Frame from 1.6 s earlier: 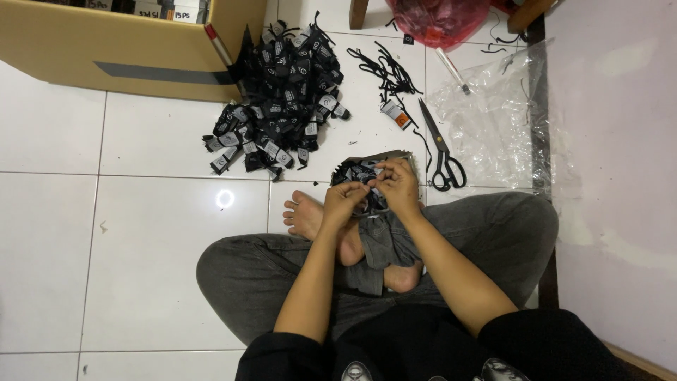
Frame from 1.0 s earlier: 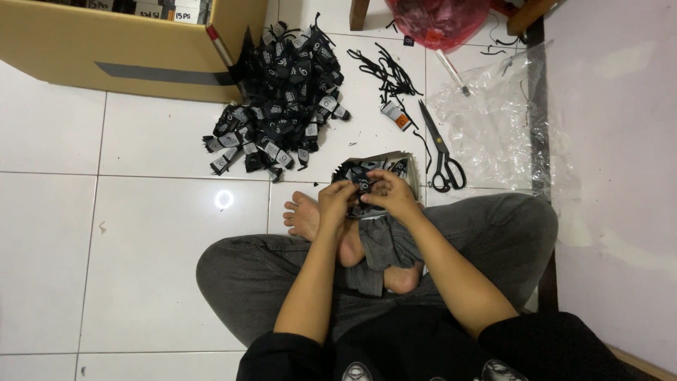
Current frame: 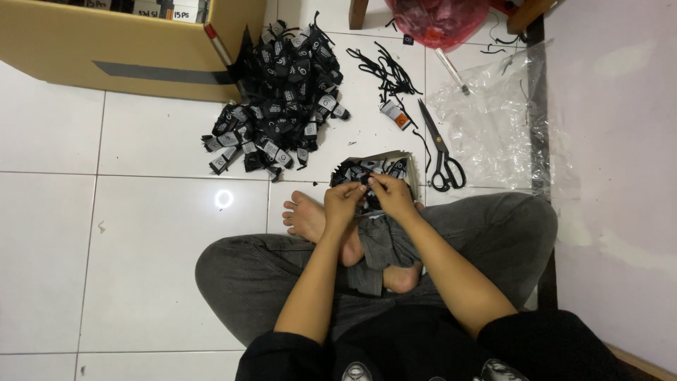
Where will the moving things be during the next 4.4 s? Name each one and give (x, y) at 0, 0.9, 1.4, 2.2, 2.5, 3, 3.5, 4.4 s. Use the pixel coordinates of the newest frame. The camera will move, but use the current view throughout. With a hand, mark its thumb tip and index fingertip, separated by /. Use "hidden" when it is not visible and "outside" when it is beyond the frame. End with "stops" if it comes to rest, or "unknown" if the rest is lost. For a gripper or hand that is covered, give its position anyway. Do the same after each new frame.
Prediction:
bundle of black fabric labels: (365, 187) (353, 191) (346, 188) (355, 190) (360, 193) (364, 193) (364, 195) (357, 189)
black and white fabric label: hidden hidden hidden (372, 175) (373, 174) (374, 182) (369, 189) hidden
left hand: (365, 188)/(363, 184) (342, 180)/(345, 180) (334, 179)/(334, 177) (347, 181)/(346, 180) (357, 185)/(355, 184) (365, 190)/(364, 188) (361, 190)/(362, 186) (350, 179)/(351, 180)
right hand: (373, 178)/(368, 175) (357, 201)/(359, 189) (365, 204)/(366, 198) (367, 190)/(381, 150) (368, 186)/(379, 157) (372, 174)/(375, 178) (377, 185)/(369, 189) (371, 197)/(371, 202)

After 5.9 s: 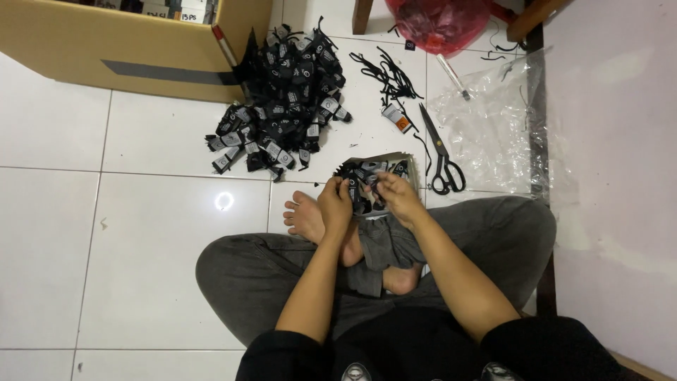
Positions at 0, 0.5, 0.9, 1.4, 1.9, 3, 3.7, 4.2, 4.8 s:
left hand: (344, 180)/(342, 181) (353, 181)/(352, 179) (361, 181)/(361, 180) (346, 179)/(348, 180) (343, 179)/(345, 178) (339, 177)/(339, 179) (360, 181)/(358, 184) stops
right hand: (376, 184)/(373, 177) (361, 183)/(362, 188) (362, 179)/(365, 189) (358, 193)/(366, 202) (357, 201)/(372, 205) (376, 183)/(382, 167) (373, 181)/(376, 172) (368, 188)/(366, 172) (366, 195)/(363, 167)

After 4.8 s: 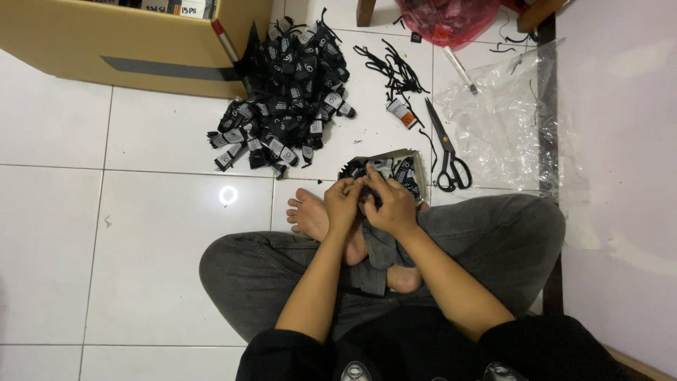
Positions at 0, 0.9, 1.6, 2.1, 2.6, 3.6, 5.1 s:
right hand: (370, 195)/(367, 166) (369, 191)/(366, 190) (372, 190)/(376, 200) (368, 188)/(368, 196) (377, 184)/(376, 184) (372, 181)/(368, 188) (420, 167)/(413, 163)

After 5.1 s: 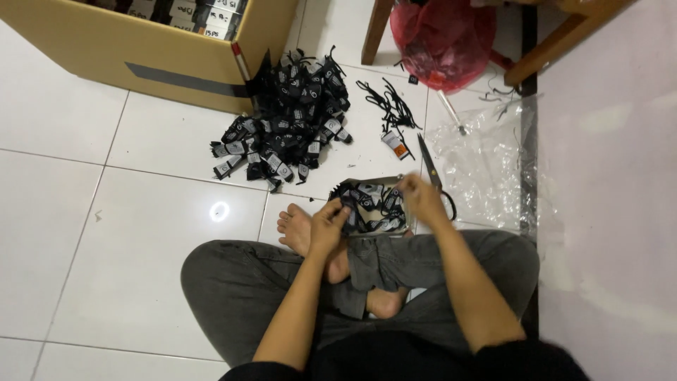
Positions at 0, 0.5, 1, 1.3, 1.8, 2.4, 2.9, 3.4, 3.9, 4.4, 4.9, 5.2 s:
bundle of black fabric labels: (348, 210) (364, 227) (369, 246) (373, 250) (372, 244) (370, 242) (381, 229) (383, 223) (385, 229) (378, 233) stops
left hand: (348, 208)/(346, 209) (365, 222)/(364, 218) (373, 238)/(373, 231) (376, 244)/(379, 239) (374, 240)/(374, 225) (369, 230)/(361, 237) (384, 235)/(382, 227) (385, 227)/(382, 222) (379, 229)/(377, 231) (376, 237)/(373, 240) (378, 230)/(376, 231) (376, 228)/(377, 229)
right hand: (406, 192)/(400, 188) (375, 229)/(373, 225) (375, 242)/(371, 244) (375, 243)/(372, 244) (374, 237)/(374, 233) (376, 237)/(375, 233) (382, 230)/(385, 226) (387, 224)/(387, 219) (386, 226)/(385, 205) (386, 231)/(378, 229) (388, 228)/(384, 219) (388, 228)/(386, 223)

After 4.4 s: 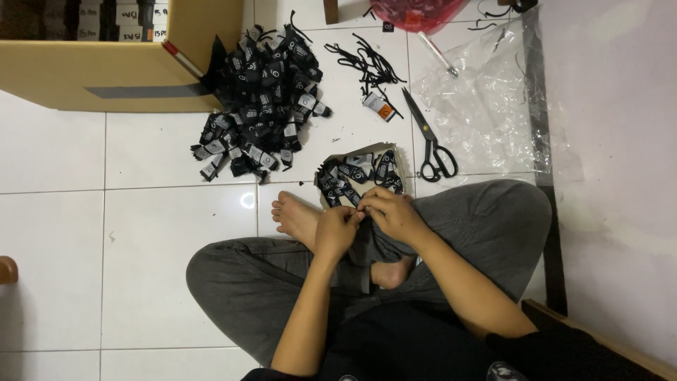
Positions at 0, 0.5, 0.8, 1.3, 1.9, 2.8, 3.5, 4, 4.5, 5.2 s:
left hand: (361, 215)/(360, 217) (361, 207)/(361, 208) (360, 205)/(363, 205) (365, 210)/(366, 208) (361, 202)/(364, 202) (362, 206)/(364, 203) (358, 210)/(359, 213) (367, 206)/(368, 205) (363, 206)/(362, 205) (364, 205)/(360, 195)
right hand: (369, 207)/(359, 207) (368, 204)/(363, 196) (366, 205)/(361, 201) (374, 189)/(376, 188) (370, 199)/(367, 202) (364, 209)/(362, 191) (364, 206)/(358, 207) (369, 198)/(368, 199) stops

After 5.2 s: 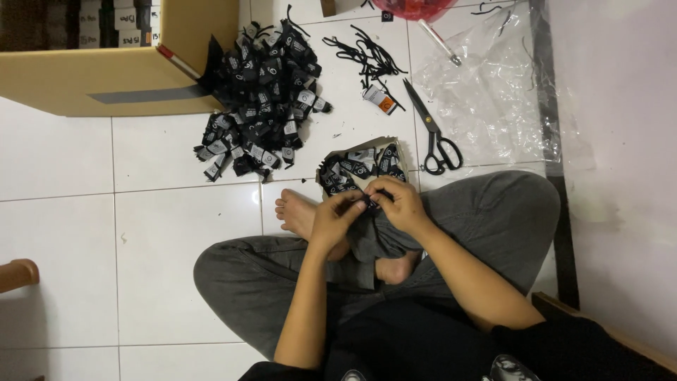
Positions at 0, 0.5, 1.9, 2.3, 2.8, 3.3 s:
bundle of black fabric labels: (369, 202) (371, 196) (386, 170) hidden hidden hidden
left hand: (365, 203)/(361, 192) (361, 206)/(363, 212) (353, 198)/(343, 181) (353, 198)/(352, 185) (339, 181)/(338, 178) (337, 178)/(340, 165)
right hand: (369, 193)/(369, 194) (369, 192)/(374, 170) (384, 179)/(380, 165) (372, 185)/(364, 168) (374, 160)/(359, 151) (376, 126)/(380, 99)

